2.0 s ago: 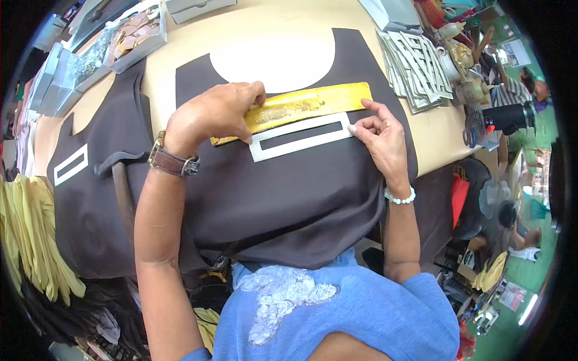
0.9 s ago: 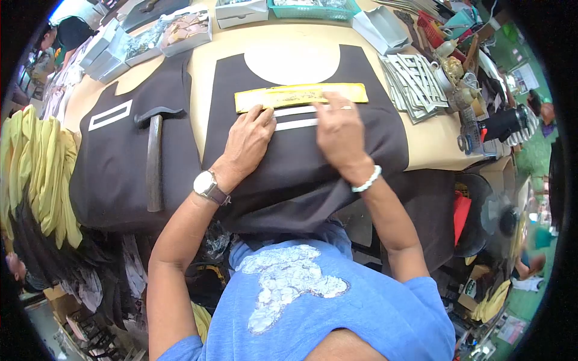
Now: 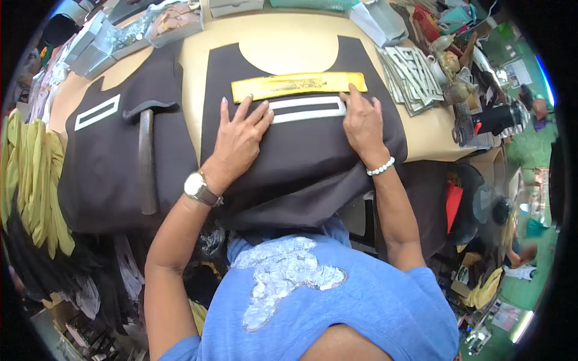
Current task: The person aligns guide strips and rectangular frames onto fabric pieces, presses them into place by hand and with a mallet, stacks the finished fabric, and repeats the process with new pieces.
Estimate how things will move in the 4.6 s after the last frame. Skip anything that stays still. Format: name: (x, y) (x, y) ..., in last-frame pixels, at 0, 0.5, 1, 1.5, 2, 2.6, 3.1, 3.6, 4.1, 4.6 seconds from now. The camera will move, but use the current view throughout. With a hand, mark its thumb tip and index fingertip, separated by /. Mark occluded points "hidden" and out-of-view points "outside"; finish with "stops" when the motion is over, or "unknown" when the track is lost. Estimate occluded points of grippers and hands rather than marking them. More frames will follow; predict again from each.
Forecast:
yellow guide strip: (299, 84) (299, 84) (299, 84) (286, 27) stops
white rectangular frame: (303, 108) (303, 108) (303, 108) (303, 108) (301, 117) hidden (75, 144) (87, 113) (99, 116) (94, 118)
dark brown fabric piece: (301, 155) (301, 155) (301, 155) (301, 155) (308, 158) (100, 249) (127, 197) (123, 161) (132, 155) (128, 157)
left hand: (251, 129)/(270, 111) (251, 132)/(270, 113) (247, 133)/(248, 113) (241, 119)/(220, 99) (239, 130)/(232, 108) unknown
right hand: (354, 105)/(353, 86) (302, 130)/(299, 104) (351, 109)/(349, 93) (299, 34)/(304, 18) (383, 113)/(387, 109) unknown

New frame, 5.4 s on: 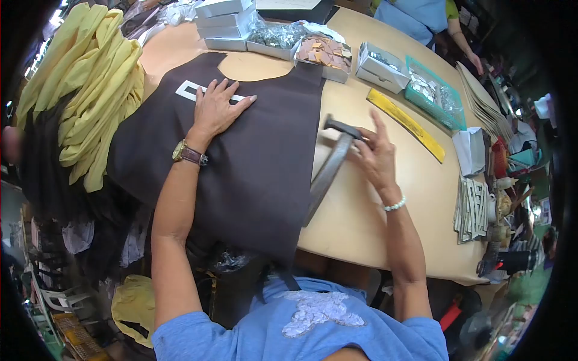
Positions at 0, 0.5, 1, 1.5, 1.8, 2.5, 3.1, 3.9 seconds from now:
hammer: (331, 167) (265, 141) (269, 145) stops
dark brown fabric piece: (438, 296) (438, 296) (438, 296) (438, 296) (438, 296) (446, 327) (514, 279) (438, 230)
left hand: (252, 101)/(234, 83) (245, 98)/(237, 85) (235, 95)/(233, 83) (220, 92)/(227, 83) (218, 90)/(223, 80) (360, 180)/(369, 151) (433, 287)/(440, 234) (375, 224)/(359, 189)
right hand: (358, 142)/(372, 110) (302, 106)/(315, 73) (329, 195)/(344, 164) (435, 280)/(443, 283) (430, 280)/(435, 276) (449, 292)/(440, 294) (503, 234)/(511, 223) (410, 226)/(431, 212)

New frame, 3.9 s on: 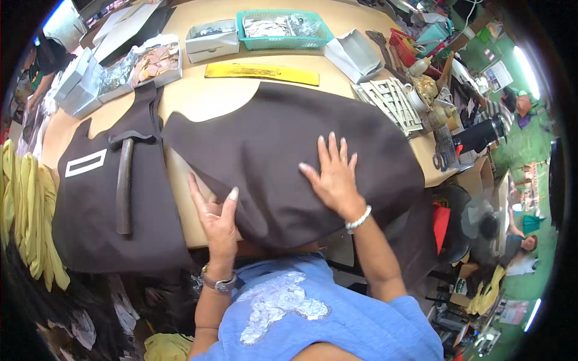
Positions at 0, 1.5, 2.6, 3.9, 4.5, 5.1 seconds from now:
yellow guide strip: (263, 72) (263, 72) (263, 72) (261, 154) (275, 159) (274, 152)
dark brown fabric piece: (294, 162) (279, 178) (280, 196) stops
left hand: (233, 193)/(207, 169) (186, 175)/(181, 154) (302, 200)/(279, 156) (297, 202)/(291, 184) (230, 187)/(209, 168) (226, 190)/(217, 170)
right hand: (302, 167)/(324, 140) (370, 144)/(365, 135) (318, 164)/(335, 134) (290, 128)/(285, 120) (346, 158)/(352, 145) (344, 160)/(350, 142)

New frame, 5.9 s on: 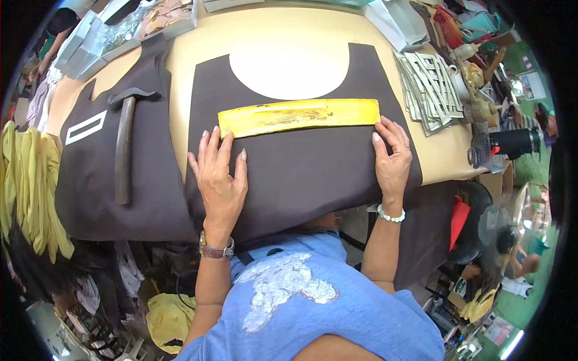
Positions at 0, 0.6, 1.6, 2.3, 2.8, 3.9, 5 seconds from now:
left hand: (239, 156)/(229, 132) (239, 156)/(228, 131) (240, 156)/(229, 134) (240, 156)/(232, 134) (240, 156)/(233, 136) (251, 145)/(246, 125) (245, 121)/(251, 117)
right hand: (375, 136)/(377, 124) (374, 136)/(378, 124) (371, 136)/(376, 121) (373, 136)/(378, 121) (372, 137)/(378, 123) (369, 126)/(376, 123) (446, 117)/(451, 101)

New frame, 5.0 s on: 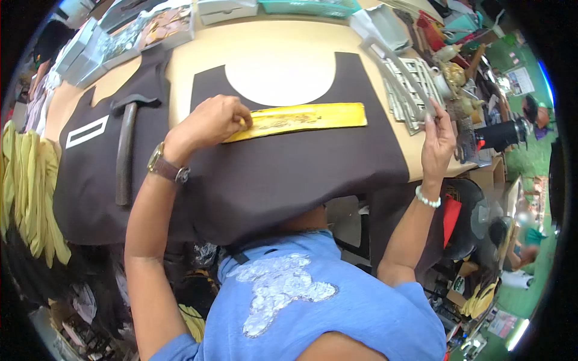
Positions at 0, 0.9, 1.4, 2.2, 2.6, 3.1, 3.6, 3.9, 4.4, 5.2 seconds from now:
yellow guide strip: (291, 118) (293, 119) (294, 119) (295, 120) (277, 38) stops
white rectangular frame: (400, 77) (300, 147) (298, 146) stops
left hand: (240, 125)/(246, 122) (248, 145)/(242, 124) (247, 145)/(243, 123) (245, 144)/(245, 125) (238, 166)/(256, 152) (234, 164)/(256, 151) (230, 169)/(259, 155) (231, 171)/(259, 157) (232, 169)/(232, 144) (227, 159)/(210, 138)
right hand: (426, 113)/(430, 98) (342, 137)/(349, 117) (344, 140)/(355, 120) (341, 143)/(338, 134) (346, 138)/(347, 120) (314, 155)/(310, 128) (343, 146)/(347, 121) (298, 173)/(295, 145) (350, 142)/(349, 121) (375, 124)/(385, 123)

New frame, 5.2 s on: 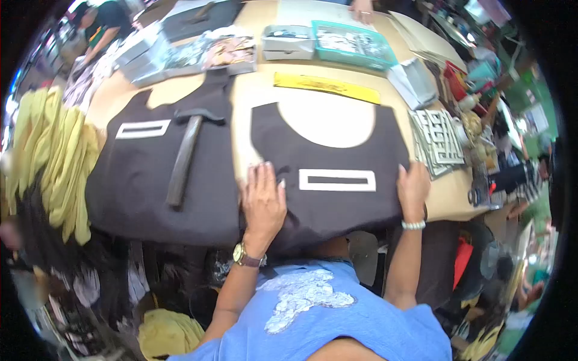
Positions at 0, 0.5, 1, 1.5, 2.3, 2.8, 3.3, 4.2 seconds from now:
dark brown fabric piece: (330, 200) (201, 311) (112, 210) (147, 210) (158, 209) (175, 180) (177, 184) (178, 172)
white rectangular frame: (337, 180) (144, 311) (65, 116) (125, 186) (99, 174) (141, 112) (143, 125) (146, 124)
right hand: (402, 169)/(411, 168) (392, 179)/(408, 76) (158, 92)/(180, 46) (196, 197)/(175, 157) (193, 173)/(177, 163) (206, 122)/(211, 89) (198, 121)/(208, 96) (214, 121)/(213, 111)

